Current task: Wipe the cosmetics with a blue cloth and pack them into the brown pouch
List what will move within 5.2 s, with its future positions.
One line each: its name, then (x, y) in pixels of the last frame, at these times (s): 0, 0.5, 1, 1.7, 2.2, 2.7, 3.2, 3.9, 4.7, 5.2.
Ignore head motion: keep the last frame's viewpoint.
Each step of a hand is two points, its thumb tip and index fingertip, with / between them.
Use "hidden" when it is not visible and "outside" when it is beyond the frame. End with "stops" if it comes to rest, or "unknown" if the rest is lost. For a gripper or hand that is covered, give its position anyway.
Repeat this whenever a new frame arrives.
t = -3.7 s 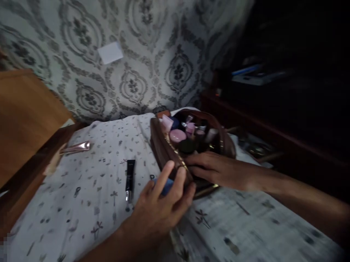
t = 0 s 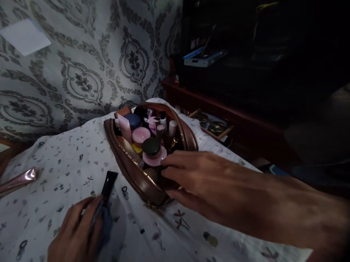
blue cloth: (102, 220) (100, 216) (102, 212) (99, 215) (98, 216) (97, 216) (96, 216) (98, 216) (101, 244) (97, 260)
black tube with silver cap: (108, 189) (108, 189) (108, 189) (108, 189) (108, 189) (108, 189) (108, 189) (108, 189) (108, 189) (99, 231)
left hand: (96, 216)/(101, 198) (92, 221)/(99, 196) (98, 211)/(97, 193) (99, 209)/(94, 196) (99, 209)/(94, 195) (99, 210)/(93, 195) (97, 209)/(93, 194) (99, 208)/(94, 193) (97, 219)/(99, 207) (87, 237)/(95, 217)
right hand: (170, 185)/(173, 194) (202, 174)/(189, 182) (175, 168)/(180, 185) (167, 154)/(149, 152) (163, 163)/(152, 168) (155, 163)/(144, 166) (177, 185)/(194, 184) (178, 190)/(198, 193) unknown

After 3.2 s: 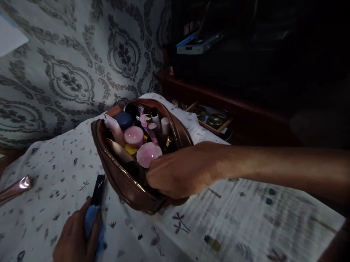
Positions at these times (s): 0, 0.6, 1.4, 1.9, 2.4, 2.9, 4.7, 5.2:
blue cloth: (92, 222) (94, 223) (98, 252) outside outside (84, 238) (85, 259) (71, 260)
black tube with silver cap: (98, 191) (98, 191) (98, 191) outside outside outside hidden outside
left hand: (93, 216)/(89, 200) (94, 215)/(90, 199) (92, 227)/(95, 213) (82, 247)/(90, 225) (94, 249)/(103, 227) (65, 233)/(75, 212) (73, 245)/(83, 234) (59, 255)/(73, 234)
right hand: (171, 190)/(187, 192) (173, 195)/(191, 203) unknown

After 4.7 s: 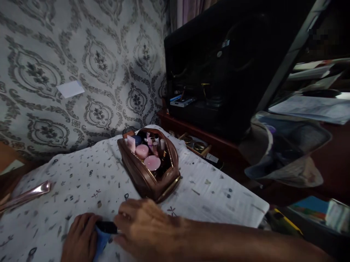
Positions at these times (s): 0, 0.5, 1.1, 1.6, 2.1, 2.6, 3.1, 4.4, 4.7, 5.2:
blue cloth: (102, 239) (95, 233) (100, 240) (76, 248) (116, 245) (95, 254) outside (65, 249) (67, 246) (71, 244)
black tube with silver cap: hidden (112, 230) (114, 239) (106, 245) (124, 234) (107, 238) (98, 239) (96, 246) (101, 237) (101, 245)
left hand: (94, 226)/(101, 219) (89, 225)/(98, 214) (92, 235)/(97, 224) (66, 248)/(76, 230) (115, 249)/(118, 228) (91, 258)/(97, 237) outside/(69, 243) (64, 244)/(80, 223) (68, 237)/(78, 236) (71, 238)/(84, 217)

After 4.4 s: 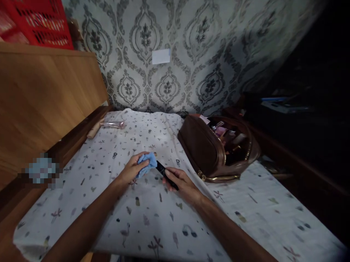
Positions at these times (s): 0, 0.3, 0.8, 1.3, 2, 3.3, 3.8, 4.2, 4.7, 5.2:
blue cloth: (147, 163) (147, 162) (147, 163) (147, 168) (145, 168) (153, 180) (151, 181) (147, 184) (146, 180) (202, 152)
black tube with silver cap: (165, 174) (166, 171) (167, 175) (164, 173) (162, 173) hidden (157, 188) (164, 185) (174, 181) (303, 185)
left hand: (152, 160)/(153, 155) (152, 158)/(150, 162) (152, 160)/(153, 154) (154, 159)/(155, 156) (152, 161)/(153, 162) (161, 177)/(162, 176) (161, 170)/(155, 180) (153, 185)/(161, 182) (157, 184)/(163, 172) (214, 149)/(212, 144)
right hand: (164, 170)/(162, 178) (163, 173)/(161, 166) (168, 166)/(167, 180) (163, 171)/(161, 174) (159, 177)/(161, 172) unknown

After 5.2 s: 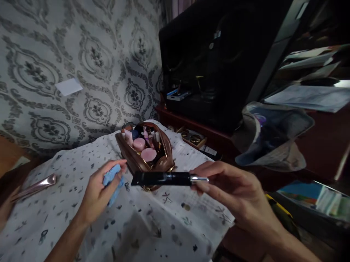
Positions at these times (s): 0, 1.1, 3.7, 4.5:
blue cloth: (113, 181) (126, 168) hidden hidden
black tube with silver cap: (167, 178) (148, 146) hidden hidden
shiny rose-gold tube: (36, 188) (36, 188) (45, 184) (42, 196)
left hand: (122, 172)/(126, 163) (128, 167)/(137, 152) (48, 188)/(43, 184) (32, 193)/(30, 190)
right hand: (194, 183)/(195, 179) (157, 152)/(155, 155) (109, 226)/(120, 235) (86, 247)/(97, 253)

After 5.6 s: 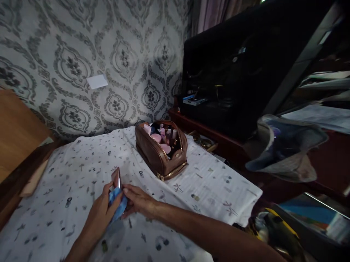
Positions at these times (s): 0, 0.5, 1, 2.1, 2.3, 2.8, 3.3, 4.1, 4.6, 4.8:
blue cloth: (117, 203) (106, 196) (86, 203) (97, 194) (97, 197) (109, 198) (104, 196) (115, 203) (89, 208) (86, 204)
shiny rose-gold tube: (118, 183) (111, 201) (105, 201) (113, 200) (112, 195) (120, 196) (114, 198) (88, 207) (104, 209) (104, 208)
left hand: (118, 191)/(115, 184) (106, 185)/(103, 186) (88, 184)/(88, 195) (93, 187)/(97, 185) (95, 190)/(98, 185) (105, 194)/(108, 184) (101, 191)/(101, 183) (118, 203)/(118, 193) (95, 210)/(94, 210) (94, 202)/(93, 203)
right hand: (124, 188)/(116, 188) (115, 213)/(110, 193) (114, 202)/(112, 200) (116, 209)/(114, 195) (119, 203)/(120, 186) (118, 206)/(120, 191) (117, 203)/(121, 190) (113, 206)/(116, 196) (117, 203)/(116, 194) (118, 203)/(118, 194)

